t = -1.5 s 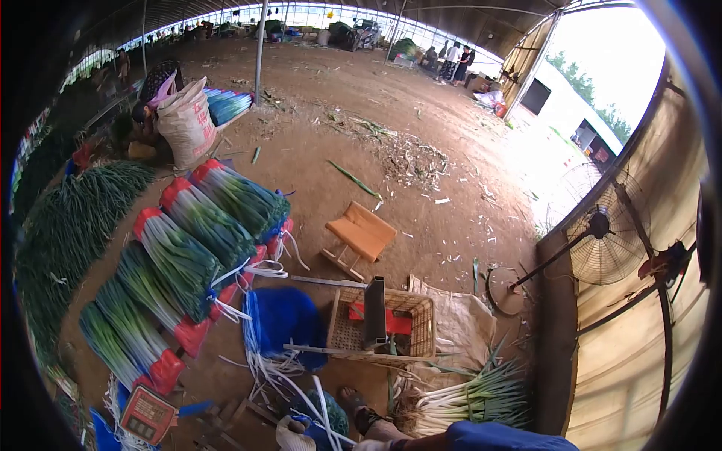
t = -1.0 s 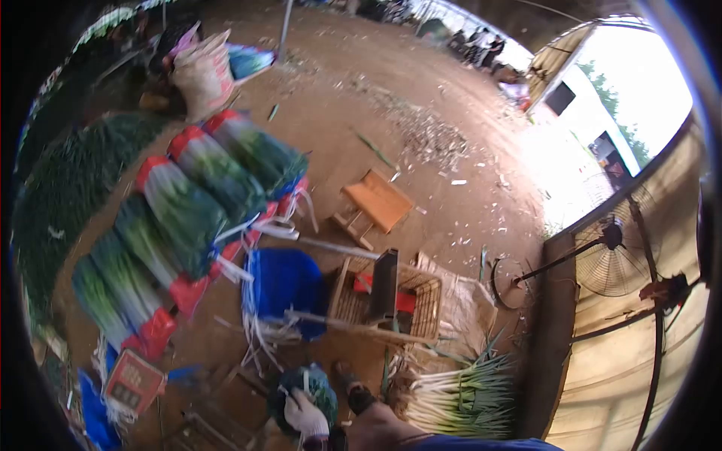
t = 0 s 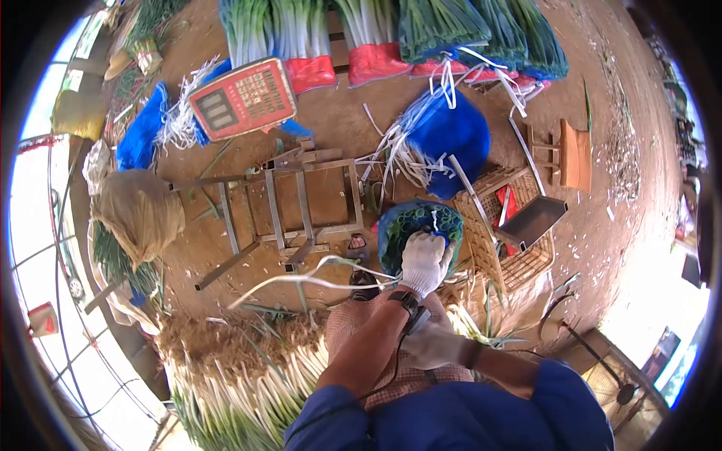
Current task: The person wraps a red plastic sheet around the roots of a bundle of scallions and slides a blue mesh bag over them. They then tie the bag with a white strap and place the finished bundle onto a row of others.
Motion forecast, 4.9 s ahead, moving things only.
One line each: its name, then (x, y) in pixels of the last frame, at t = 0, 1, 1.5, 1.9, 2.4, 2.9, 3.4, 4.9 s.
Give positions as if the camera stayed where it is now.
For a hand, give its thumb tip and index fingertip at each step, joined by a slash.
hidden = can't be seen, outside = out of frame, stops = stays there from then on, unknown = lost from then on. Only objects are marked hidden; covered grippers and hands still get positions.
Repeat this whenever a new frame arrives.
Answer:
scallion bundle in blue and red mesh bag: (419, 239) (394, 276) (427, 287) (429, 285) (425, 279) (429, 277) (467, 302) (474, 338)
left hand: (454, 242)/(441, 250) (443, 300)/(437, 300) (454, 336)/(448, 307) (453, 337)/(452, 314) (453, 329)/(454, 312) (436, 321)/(443, 314) (471, 373)/(477, 368) (494, 434)/(505, 424)
right hand: (400, 359)/(392, 346) (396, 245)/(392, 242) (461, 292)/(462, 278) (444, 298)/(447, 289) (439, 283)/(443, 280) (442, 273)/(439, 270) (430, 313)/(428, 299) (429, 322)/(422, 309)

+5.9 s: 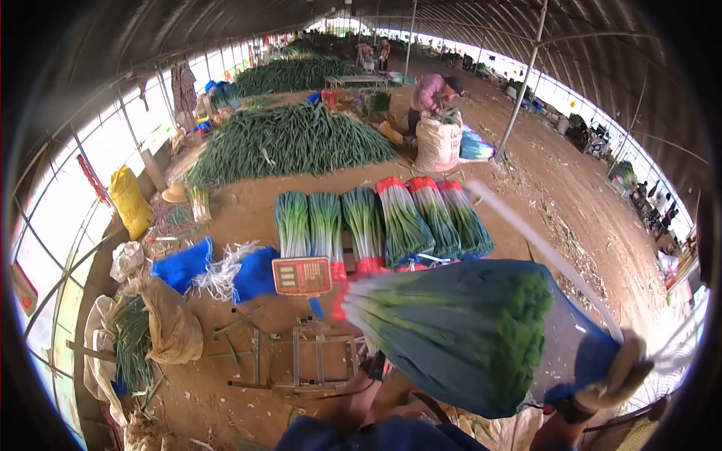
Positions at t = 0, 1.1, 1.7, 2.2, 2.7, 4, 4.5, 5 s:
scallion bundle in blue and red mesh bag: (451, 327) (411, 323) (425, 341) (382, 284) (395, 268) (367, 216) (369, 207) (369, 210)
left hand: (384, 316)/(399, 317) (302, 309)/(307, 307) (331, 330)/(332, 328) (258, 307)/(255, 294) (355, 279)/(356, 269) (366, 200)/(352, 200) (368, 201)/(352, 198) (375, 207)/(358, 197)
right hand: (651, 359)/(610, 377) (506, 334)/(498, 332) (511, 333)/(504, 336) (485, 289)/(474, 297) (481, 268)/(469, 281) (389, 264)/(384, 267) (384, 244)/(399, 248) (382, 245)/(404, 251)

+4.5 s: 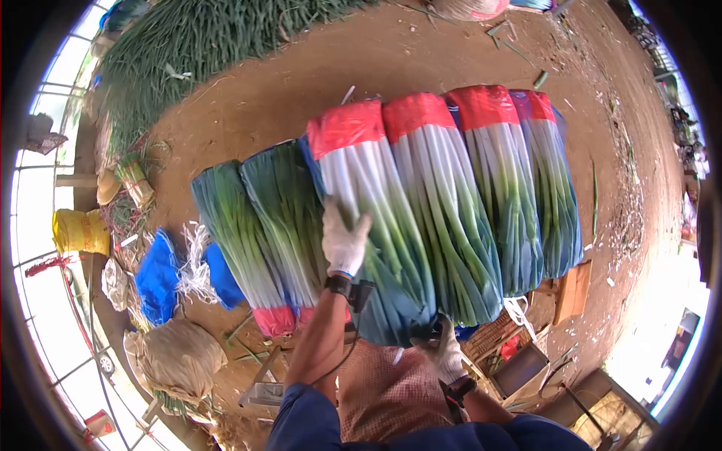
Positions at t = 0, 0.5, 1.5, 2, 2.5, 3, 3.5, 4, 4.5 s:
scallion bundle in blue and red mesh bag: (372, 220) (370, 213) (380, 205) (379, 210) (380, 209) (378, 214) (380, 234) (392, 266) (398, 304)
left hand: (370, 216)/(328, 199) (388, 220)/(342, 199) (398, 224)/(354, 198) (399, 223)/(358, 201) (418, 243)/(380, 224) (417, 240)/(379, 224) (432, 270)/(398, 250) (446, 321)/(426, 299) (398, 413)/(392, 404)
right hand: (413, 344)/(440, 319) (408, 322)/(448, 307) (462, 263)/(471, 231) (458, 266)/(464, 234) (458, 263)/(465, 231) (455, 264)/(463, 234) (456, 269)/(464, 238) (474, 337)/(490, 311) (498, 414)/(502, 403)

